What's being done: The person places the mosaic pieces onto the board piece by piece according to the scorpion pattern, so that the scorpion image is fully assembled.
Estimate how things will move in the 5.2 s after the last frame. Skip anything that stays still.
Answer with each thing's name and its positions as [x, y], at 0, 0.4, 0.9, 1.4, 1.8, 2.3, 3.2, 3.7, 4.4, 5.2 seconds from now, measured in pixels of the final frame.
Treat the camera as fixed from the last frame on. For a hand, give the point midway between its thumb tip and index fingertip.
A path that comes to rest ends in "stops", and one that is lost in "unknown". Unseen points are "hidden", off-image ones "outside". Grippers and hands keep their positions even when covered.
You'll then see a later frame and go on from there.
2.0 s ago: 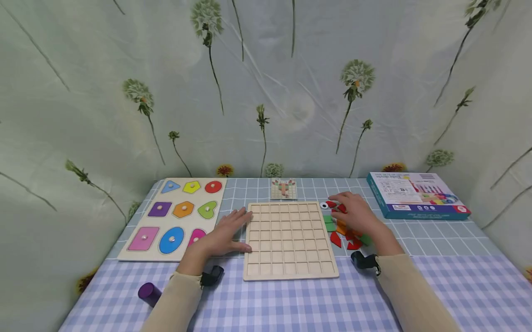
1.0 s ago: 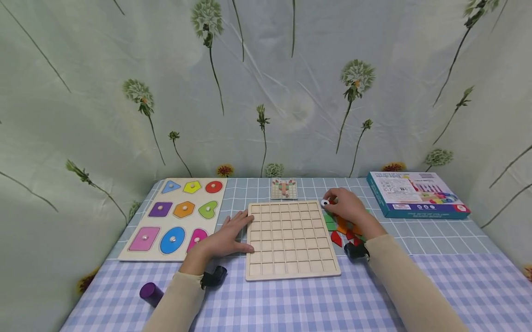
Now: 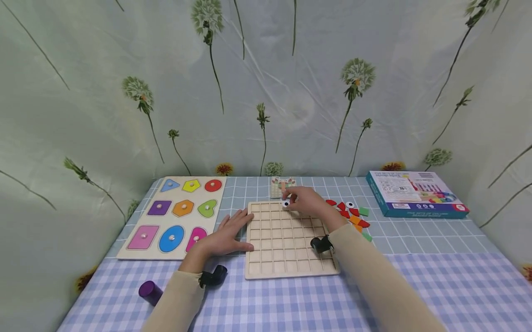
white eye tile: [285, 203] [278, 206] stops
white eye tile: [351, 204] [351, 204] [351, 204] [351, 204] [351, 204] [351, 204] [351, 204] [351, 204] [348, 197] [317, 197]
right hand: [282, 206] [274, 207] [272, 206] [272, 205] [272, 206] [279, 206] [338, 191] [347, 204] [345, 198] [316, 194]

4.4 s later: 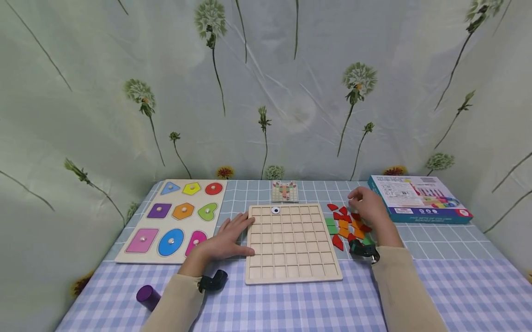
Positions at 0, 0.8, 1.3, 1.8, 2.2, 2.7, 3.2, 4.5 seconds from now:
white eye tile: [350, 200] [319, 200] [302, 206] [296, 209] stops
right hand: [347, 202] [318, 197] [300, 204] [296, 207] [294, 208] [294, 208] [305, 199] [331, 207]

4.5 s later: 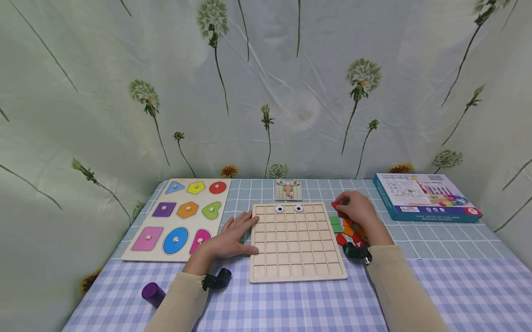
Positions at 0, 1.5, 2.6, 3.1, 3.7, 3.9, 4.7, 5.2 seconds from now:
red quarter-circle tile: [335, 204] [310, 207] stops
right hand: [335, 205] [309, 205] [308, 208] [311, 212] [340, 203] [343, 206] [346, 212] [341, 204]

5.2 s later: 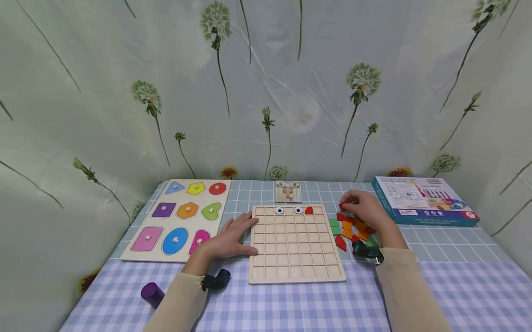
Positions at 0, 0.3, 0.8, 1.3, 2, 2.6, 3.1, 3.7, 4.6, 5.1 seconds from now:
red quarter-circle tile: [342, 207] [331, 210] [321, 217] stops
green square tile: [333, 222] [333, 222] [333, 222] [333, 222] [333, 222] [333, 222] [333, 222] [332, 217] [313, 215] [310, 217]
right hand: [340, 206] [330, 211] [321, 216] [318, 217] [318, 214] [332, 215] [329, 224] [330, 218] [313, 212] [310, 216]

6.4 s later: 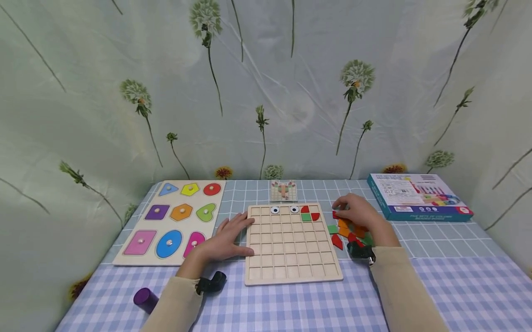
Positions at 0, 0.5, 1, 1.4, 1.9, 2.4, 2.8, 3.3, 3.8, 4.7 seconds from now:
red quarter-circle tile: [336, 215] [332, 216] [330, 217] [322, 209] [305, 211] [298, 216] stops
right hand: [332, 213] [333, 218] [329, 219] [322, 212] [305, 214] [298, 216] [295, 217] [295, 218] [310, 208] [339, 226]

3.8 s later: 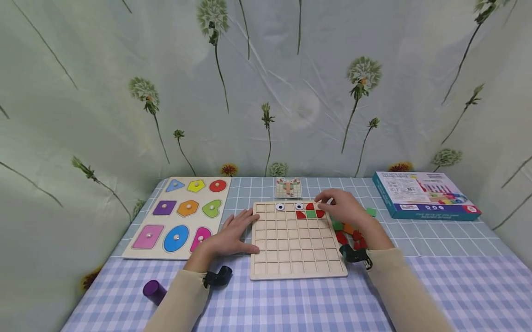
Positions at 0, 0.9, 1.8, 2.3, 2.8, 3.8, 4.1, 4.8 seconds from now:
orange square tile: hidden [347, 221] [339, 210] [328, 208] [313, 208] [293, 214] stops
right hand: [315, 206] [344, 224] [338, 211] [325, 208] [311, 210] [290, 215] [290, 217] [298, 213]

